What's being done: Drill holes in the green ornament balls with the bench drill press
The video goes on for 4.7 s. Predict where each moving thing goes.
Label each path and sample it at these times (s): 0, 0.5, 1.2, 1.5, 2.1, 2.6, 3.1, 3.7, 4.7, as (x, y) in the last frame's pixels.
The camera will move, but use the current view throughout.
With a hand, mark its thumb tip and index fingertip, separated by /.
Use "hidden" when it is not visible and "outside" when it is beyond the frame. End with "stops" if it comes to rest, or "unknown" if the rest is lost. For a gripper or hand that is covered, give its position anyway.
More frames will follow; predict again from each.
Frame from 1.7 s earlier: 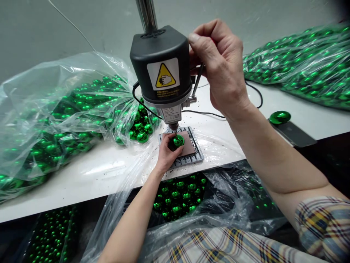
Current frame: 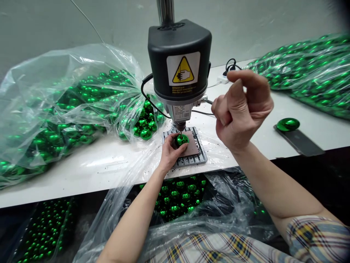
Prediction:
drill press feed lever with red knob: (209, 102) (209, 108) (207, 89) (208, 89) (210, 87) (210, 88) (212, 87) (212, 87) (211, 104)
green ornament ball: hidden hidden hidden (142, 127) (144, 127) (158, 135) (174, 138) (181, 141) (182, 140)
left hand: (188, 143)/(180, 135) (187, 144)/(180, 135) (165, 156)/(165, 151) (150, 134)/(149, 128) (149, 129)/(150, 124) (157, 130)/(156, 132) (178, 140)/(172, 132) (186, 146)/(182, 134) (187, 146)/(181, 134)
right hand: (230, 86)/(230, 80) (216, 117)/(217, 111) (214, 42)/(221, 18) (213, 40)/(221, 21) (213, 36)/(220, 25) (216, 32)/(220, 26) (218, 24)/(222, 26) (216, 24)/(218, 26) (236, 104)/(226, 131)

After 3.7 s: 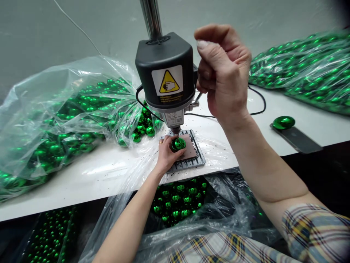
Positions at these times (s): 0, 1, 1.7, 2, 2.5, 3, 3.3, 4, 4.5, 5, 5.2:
drill press feed lever with red knob: (200, 95) (200, 110) (201, 111) (202, 92) (199, 94) (198, 93) (198, 93) (201, 93) (201, 94) stops
green ornament ball: hidden hidden hidden hidden hidden (146, 127) (152, 145) (163, 142) (176, 143) (177, 145) (179, 145)
left hand: (184, 149)/(179, 138) (185, 150)/(179, 138) (185, 150)/(178, 137) (183, 151)/(176, 139) (172, 171)/(171, 161) (151, 131)/(150, 124) (152, 139)/(154, 140) (166, 139)/(163, 138) (180, 144)/(172, 137) (183, 147)/(177, 138) (184, 149)/(178, 138)
right hand: (196, 40)/(198, 41) (221, 110)/(217, 135) (213, 116)/(211, 137) outside/(202, 65) (203, 12)/(203, 65) (203, 14)/(203, 67) (213, 3)/(203, 67) outside/(205, 66) (206, 9)/(205, 66) outside/(206, 65) outside/(207, 71)

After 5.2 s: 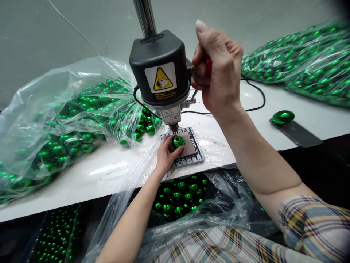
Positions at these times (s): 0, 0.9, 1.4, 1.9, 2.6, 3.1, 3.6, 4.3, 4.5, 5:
drill press feed lever with red knob: (196, 92) (194, 106) (194, 109) (194, 93) (190, 93) (192, 94) (193, 95) (193, 95) (190, 102) (191, 106)
green ornament ball: (178, 142) (178, 142) (178, 142) (179, 174) hidden hidden hidden hidden hidden hidden
green ornament ball: hidden hidden hidden hidden (144, 132) (162, 141) (173, 139) (176, 141) stops
left hand: (183, 146)/(177, 136) (184, 146)/(178, 136) (184, 146)/(177, 136) (178, 164)/(172, 155) (144, 125)/(150, 126) (169, 139)/(162, 136) (180, 144)/(171, 136) (183, 146)/(175, 138) stops
right hand: outside/(199, 67) (213, 105)/(204, 124) (204, 133)/(198, 141) outside/(194, 60) (193, 18)/(196, 66) (197, 13)/(198, 69) (197, 30)/(198, 69) (199, 35)/(199, 68) (204, 67)/(205, 99) (210, 99)/(201, 109)

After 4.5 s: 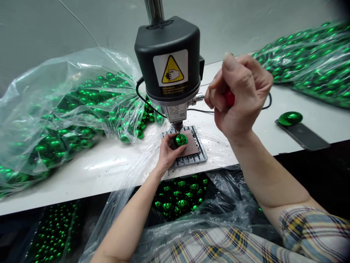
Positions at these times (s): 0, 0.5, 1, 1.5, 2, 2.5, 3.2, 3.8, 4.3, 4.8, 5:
drill press feed lever with red knob: (202, 97) (203, 101) (205, 103) (202, 87) (202, 86) (201, 88) (206, 87) (202, 95) (204, 104) (205, 103) (205, 88)
green ornament ball: (181, 140) (181, 141) (182, 142) (184, 212) hidden hidden hidden hidden hidden hidden hidden
green ornament ball: hidden hidden hidden hidden (155, 121) (153, 139) (176, 140) (180, 141) (180, 141) (180, 142) (174, 150)
left hand: (187, 145)/(178, 136) (188, 146)/(178, 136) (187, 145)/(178, 136) (157, 140)/(158, 138) (161, 126)/(160, 119) (151, 135)/(153, 136) (181, 145)/(175, 132) (186, 147)/(180, 134) (187, 147)/(181, 134) (187, 147)/(181, 134) (180, 158)/(173, 146)
right hand: (225, 54)/(220, 94) (228, 94)/(214, 105) (210, 111)/(201, 108) (201, 28)/(203, 26) (204, 27)/(202, 25) (204, 28)/(204, 29) (205, 15)/(205, 27) (213, 45)/(211, 49) (215, 109)/(209, 103) (218, 104)/(209, 99) (205, 24)/(209, 20)

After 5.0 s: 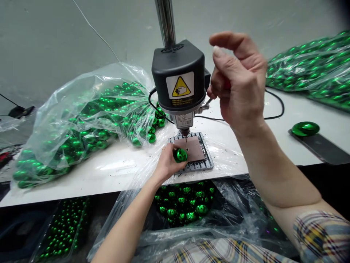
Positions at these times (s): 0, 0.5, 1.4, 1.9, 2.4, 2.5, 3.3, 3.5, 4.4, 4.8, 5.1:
drill press feed lever with red knob: (209, 100) (207, 100) (210, 101) (209, 103) (208, 109) (207, 108) (208, 113) (208, 109) (207, 98) stops
green ornament ball: hidden (145, 131) (181, 144) (188, 146) (188, 146) (188, 146) (188, 146) (188, 146) hidden hidden hidden
green ornament ball: hidden hidden hidden hidden hidden hidden hidden hidden (159, 116) (155, 134) (173, 147)
left hand: (186, 163)/(180, 151) (155, 139)/(157, 135) (186, 148)/(179, 138) (192, 152)/(186, 140) (192, 152)/(185, 140) (192, 152)/(185, 141) (193, 152)/(186, 140) (192, 152)/(186, 140) (163, 127)/(166, 122) (158, 135)/(156, 126) (173, 148)/(171, 142)
right hand: (209, 52)/(213, 48) (210, 52)/(212, 52) (212, 52)/(210, 52) (211, 56)/(213, 58) (224, 86)/(214, 96) (222, 79)/(211, 89) (225, 108)/(217, 110) unknown

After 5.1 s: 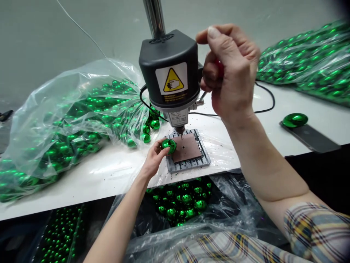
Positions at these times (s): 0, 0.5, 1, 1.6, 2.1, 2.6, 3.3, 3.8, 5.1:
drill press feed lever with red knob: (204, 94) (208, 92) (205, 94) (204, 98) (204, 106) (206, 107) (203, 92) (204, 92) (205, 93)
green ornament ball: (168, 146) (179, 144) (181, 147) (183, 143) (184, 144) (184, 144) hidden hidden hidden
green ornament ball: hidden hidden hidden hidden hidden hidden (152, 122) (153, 131) (184, 145)
left hand: (169, 147)/(166, 141) (183, 147)/(179, 138) (187, 148)/(180, 139) (190, 147)/(180, 139) (190, 148)/(181, 140) (189, 148)/(180, 139) (154, 131)/(158, 127) (150, 129)/(150, 126) (189, 149)/(181, 139)
right hand: (209, 27)/(203, 45) (222, 0)/(203, 44) (209, 26)/(202, 45) (209, 30)/(204, 49) (220, 93)/(212, 95) (220, 102)/(209, 98) (201, 28)/(203, 34) (203, 27)/(203, 38) (206, 27)/(207, 38)

